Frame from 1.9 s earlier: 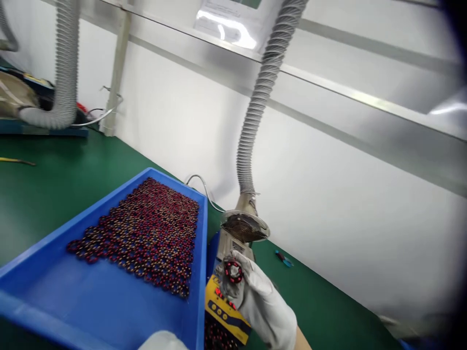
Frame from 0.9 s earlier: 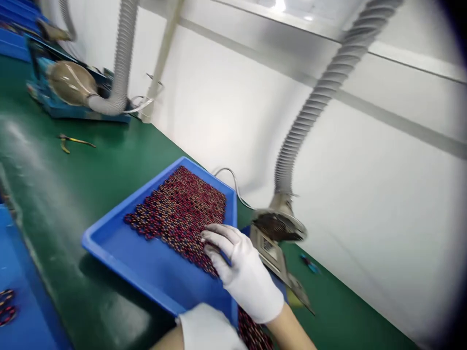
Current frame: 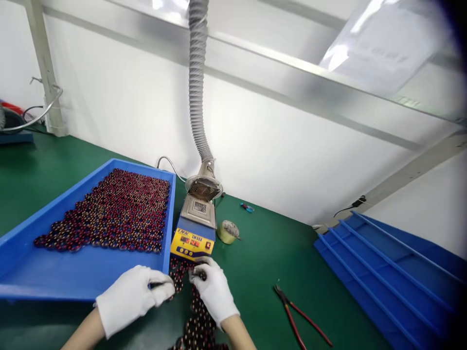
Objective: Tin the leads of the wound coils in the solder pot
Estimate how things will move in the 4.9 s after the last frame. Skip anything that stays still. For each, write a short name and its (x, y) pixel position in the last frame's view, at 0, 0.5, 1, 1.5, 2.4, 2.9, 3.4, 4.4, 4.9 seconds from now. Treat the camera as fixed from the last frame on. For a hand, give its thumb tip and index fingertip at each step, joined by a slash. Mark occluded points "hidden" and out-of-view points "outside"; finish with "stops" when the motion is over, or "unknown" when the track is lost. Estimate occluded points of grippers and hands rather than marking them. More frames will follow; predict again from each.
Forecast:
wound coil with red wire and metal core: (198, 275) (231, 232) (208, 236) (213, 234) (206, 230) (203, 234) (206, 231) (208, 235) (210, 231)
left hand: (177, 281)/(171, 298) (206, 241)/(214, 210) (200, 242)/(218, 227) (211, 237)/(214, 229) (203, 230)/(206, 229) (197, 227)/(199, 205) (198, 231)/(205, 232) (199, 234)/(207, 232) (203, 239)/(214, 223)
right hand: (195, 273)/(192, 275) (238, 237)/(233, 221) (219, 235)/(213, 219) (210, 238)/(213, 236) (203, 233)/(200, 228) (209, 236)/(202, 225) (207, 230)/(202, 227) (206, 237)/(203, 225) (220, 230)/(212, 226)

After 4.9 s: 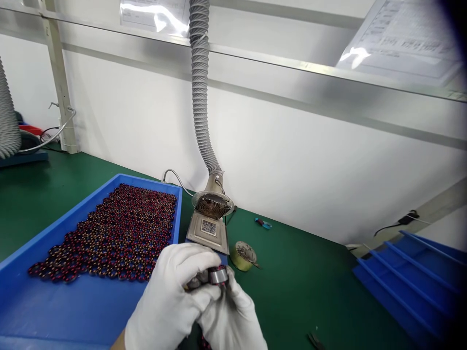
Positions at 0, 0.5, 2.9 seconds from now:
wound coil with red wire and metal core: (217, 275) (212, 284) (213, 282)
left hand: (208, 285)/(222, 265) (189, 270)/(197, 265) (197, 260)/(197, 252)
right hand: (229, 274)/(219, 267) (224, 287)/(210, 266) (205, 289)/(220, 303)

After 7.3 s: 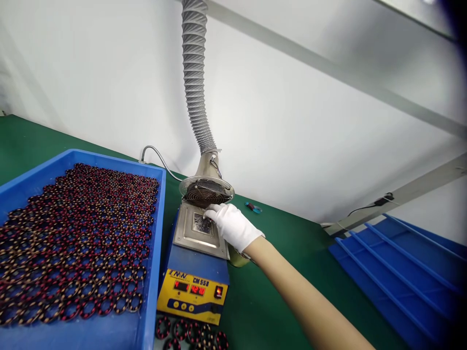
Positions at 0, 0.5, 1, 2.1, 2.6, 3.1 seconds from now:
wound coil with red wire and metal core: (209, 218) (246, 213) hidden outside outside hidden
right hand: (218, 218)/(205, 217) (231, 215)/(231, 209) unknown

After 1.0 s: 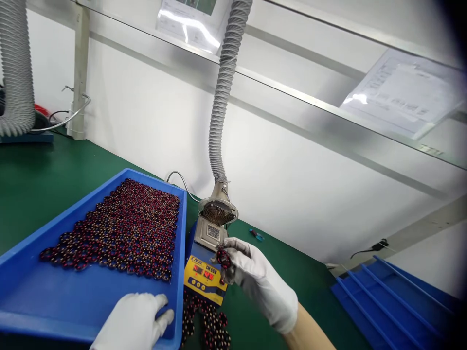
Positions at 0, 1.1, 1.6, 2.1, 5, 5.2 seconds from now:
wound coil with red wire and metal core: (224, 258) (94, 267) (90, 271) hidden hidden hidden
wound coil with red wire and metal core: hidden hidden hidden hidden (288, 345) (302, 301)
right hand: (229, 252)/(222, 246) (97, 274)/(92, 274) (95, 274)/(88, 273) (226, 262)/(218, 250) (341, 326)/(313, 298) (301, 299)/(279, 280)

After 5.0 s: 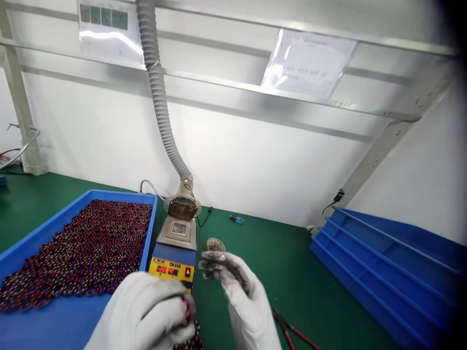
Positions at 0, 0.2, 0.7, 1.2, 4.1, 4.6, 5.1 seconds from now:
wound coil with red wire and metal core: (186, 310) (202, 267) (192, 269) (191, 281) outside outside hidden
left hand: (182, 330)/(183, 317) (199, 281)/(201, 266) (177, 273)/(193, 258) (186, 285)/(194, 278) outside/(184, 341) outside/(187, 339) unknown
right hand: (223, 277)/(213, 262) (209, 266)/(199, 256) (185, 270)/(193, 259) (201, 267)/(200, 274) unknown

